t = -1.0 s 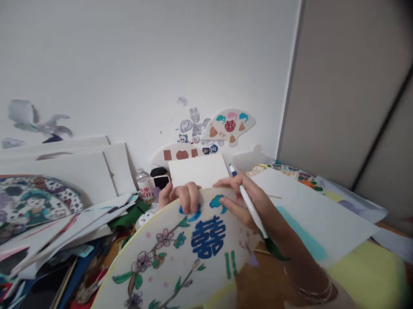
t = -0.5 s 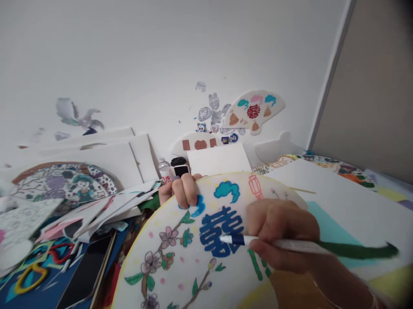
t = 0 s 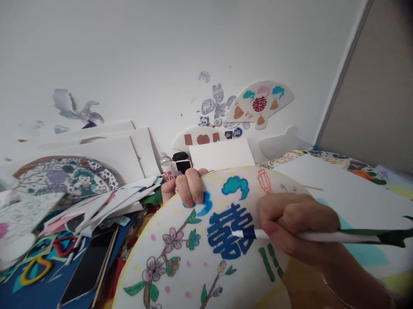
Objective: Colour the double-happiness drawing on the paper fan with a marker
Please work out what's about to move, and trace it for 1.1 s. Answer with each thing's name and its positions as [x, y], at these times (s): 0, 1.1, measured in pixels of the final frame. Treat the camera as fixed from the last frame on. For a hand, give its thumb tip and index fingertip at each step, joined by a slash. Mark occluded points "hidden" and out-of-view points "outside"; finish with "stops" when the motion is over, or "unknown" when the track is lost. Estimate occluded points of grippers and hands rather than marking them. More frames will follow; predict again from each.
right hand: [262, 225]/[300, 239] [264, 220]/[308, 231]

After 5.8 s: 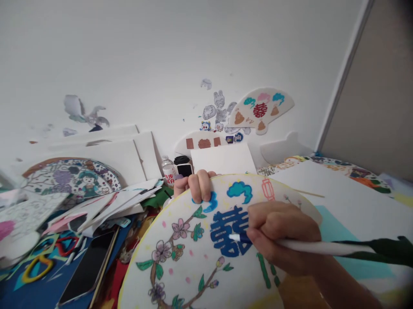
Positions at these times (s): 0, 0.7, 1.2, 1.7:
painted paper fan with blue double-happiness symbol: hidden [217, 234] [211, 218] [209, 240]
white marker with blue collar: [321, 248] [336, 244] [343, 199] [357, 224]
right hand: [247, 232]/[283, 249] [285, 215]/[306, 234] [301, 170]/[300, 191] [299, 203]/[320, 217]

